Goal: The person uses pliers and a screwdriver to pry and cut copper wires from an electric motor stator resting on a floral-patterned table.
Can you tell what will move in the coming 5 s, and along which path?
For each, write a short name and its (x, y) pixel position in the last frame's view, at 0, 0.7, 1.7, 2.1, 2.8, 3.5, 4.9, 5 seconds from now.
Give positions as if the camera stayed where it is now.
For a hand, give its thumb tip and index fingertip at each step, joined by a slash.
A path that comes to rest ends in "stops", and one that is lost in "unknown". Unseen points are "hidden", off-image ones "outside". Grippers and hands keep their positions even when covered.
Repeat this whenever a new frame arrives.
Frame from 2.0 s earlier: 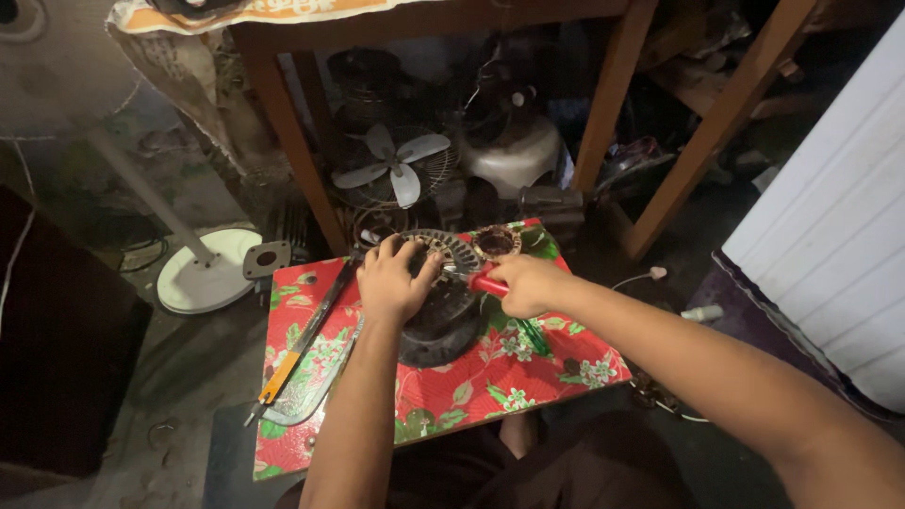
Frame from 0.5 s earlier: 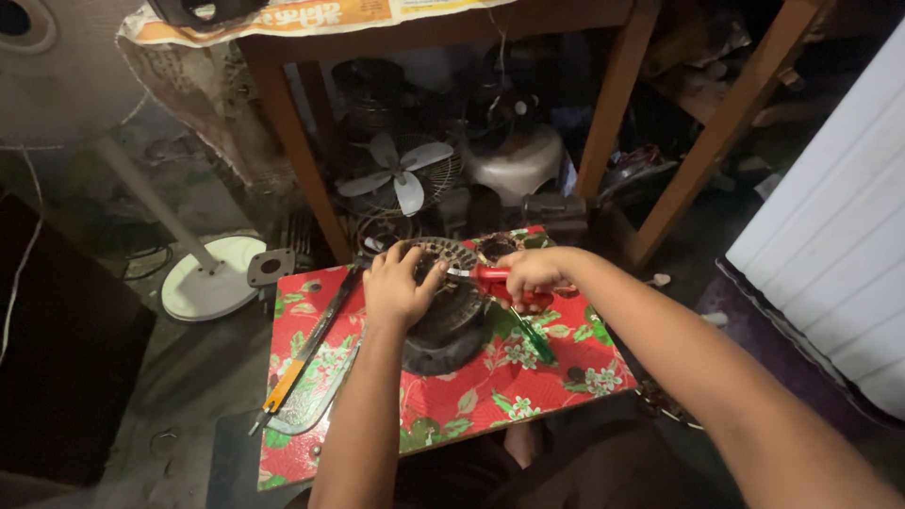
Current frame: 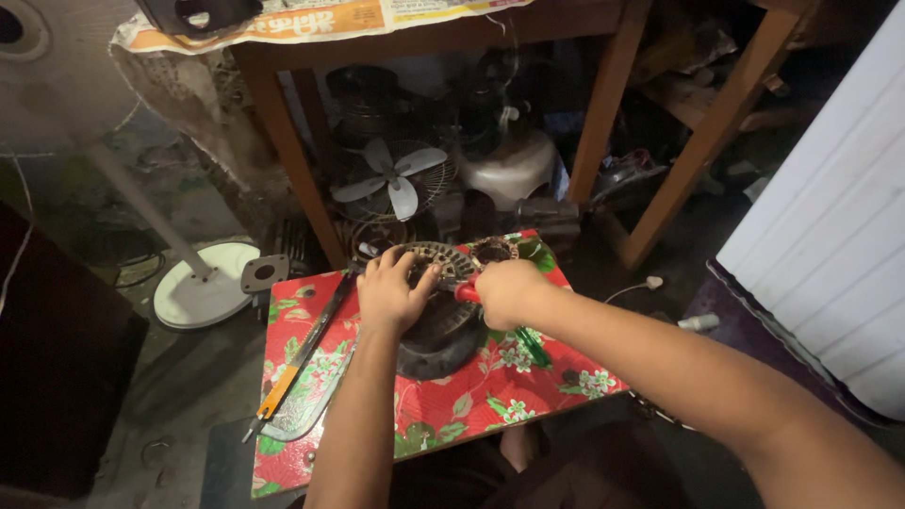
red-handled pliers: (471, 291) (485, 278) (485, 283) (493, 282) (502, 279) (520, 265) (569, 303) (570, 304)
right hand: (500, 311)/(502, 303) (524, 301)/(489, 306) (503, 310)/(494, 291) (494, 299)/(491, 295) (510, 308)/(493, 305) (509, 296)/(490, 270) (554, 313)/(552, 309) (557, 319)/(557, 312)

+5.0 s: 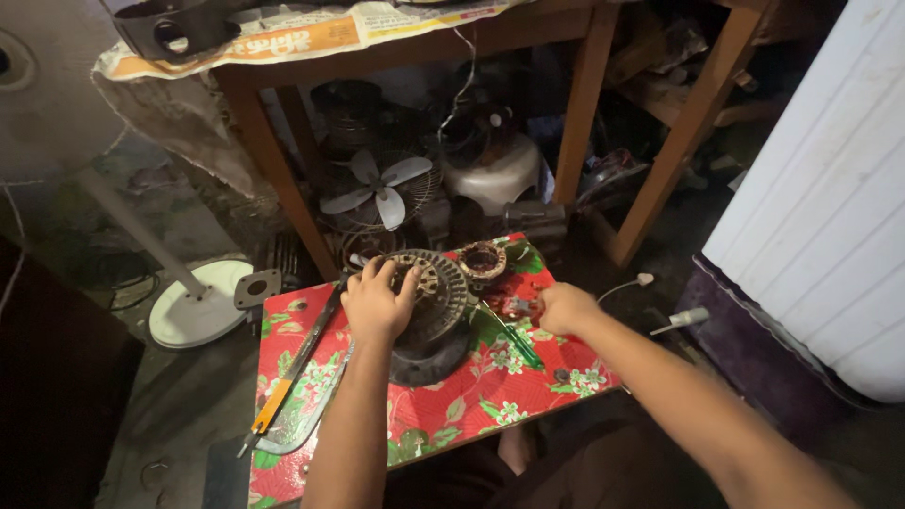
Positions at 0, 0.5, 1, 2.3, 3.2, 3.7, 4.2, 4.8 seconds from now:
red-handled pliers: (542, 307) (562, 305) stops
green-handled screwdriver: (515, 338) (506, 323) (472, 302) (460, 299) (468, 301) stops
left hand: (416, 271)/(396, 261) (415, 271)/(399, 265) (414, 271)/(397, 262) (417, 268)/(385, 263) (388, 272)/(360, 252) (387, 275)/(367, 264) stops
right hand: (544, 322)/(544, 315) (501, 331)/(508, 328) (477, 316)/(471, 296) (490, 319)/(464, 295) (468, 316)/(470, 302) (469, 317)/(488, 310) stops

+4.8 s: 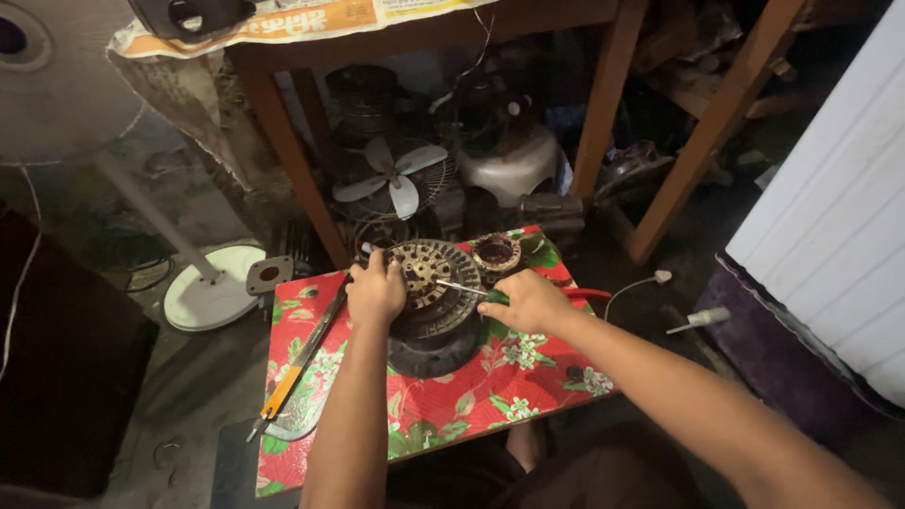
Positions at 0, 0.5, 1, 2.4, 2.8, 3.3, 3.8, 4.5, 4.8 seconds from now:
green-handled screwdriver: (485, 294) (488, 298) (482, 293) (475, 293) (472, 281) (466, 283) (459, 274) (482, 288) (536, 314)
left hand: (396, 263)/(381, 250) (396, 263)/(381, 250) (395, 264)/(378, 251) (398, 262)/(381, 249) (434, 274)/(414, 241) (448, 305)/(416, 252) stops
right hand: (482, 311)/(501, 307) (482, 312)/(503, 313) (479, 312)/(499, 316) (465, 302)/(489, 300) (480, 301)/(490, 284) (474, 300)/(478, 286) (472, 290)/(475, 277) (489, 306)/(497, 295) (543, 331)/(540, 308)

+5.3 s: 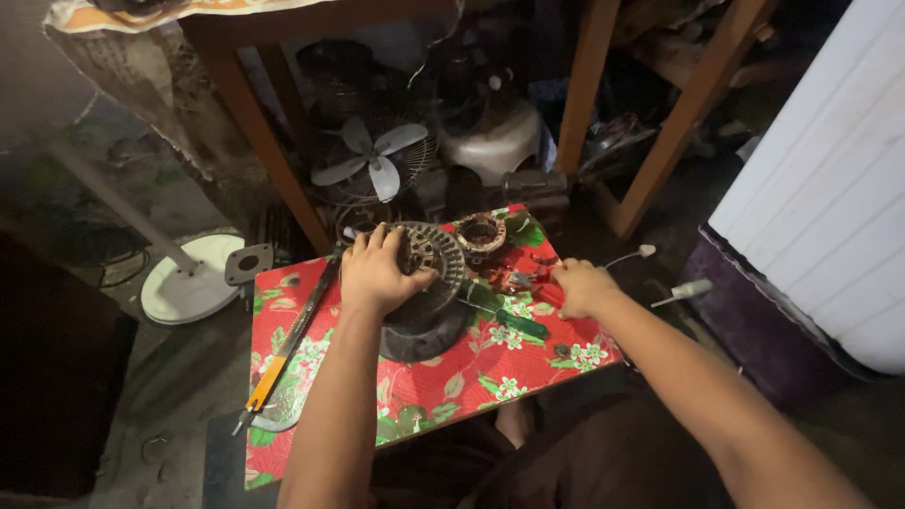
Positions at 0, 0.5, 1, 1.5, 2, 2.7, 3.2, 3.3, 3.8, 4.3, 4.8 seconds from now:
red-handled pliers: (547, 286) (537, 296) (453, 270) (439, 267) (442, 266) (434, 265) stops
right hand: (561, 319)/(555, 278) (541, 308)/(546, 300) (494, 286)/(477, 277) (481, 287)/(478, 276) (485, 284)/(479, 280) (478, 278)/(464, 281) (483, 285)/(457, 274) (483, 287)/(457, 277) (492, 284)/(471, 276) (486, 289)/(475, 279) (485, 279)/(472, 241)

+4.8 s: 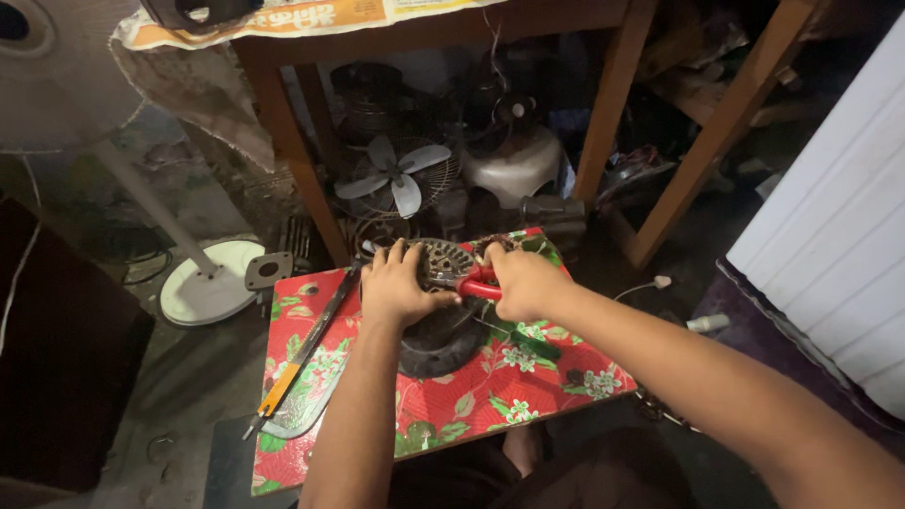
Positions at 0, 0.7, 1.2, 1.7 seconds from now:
right hand: (508, 300)/(496, 262) (521, 289)/(492, 287) (519, 302)/(489, 298) (507, 306)/(505, 305)

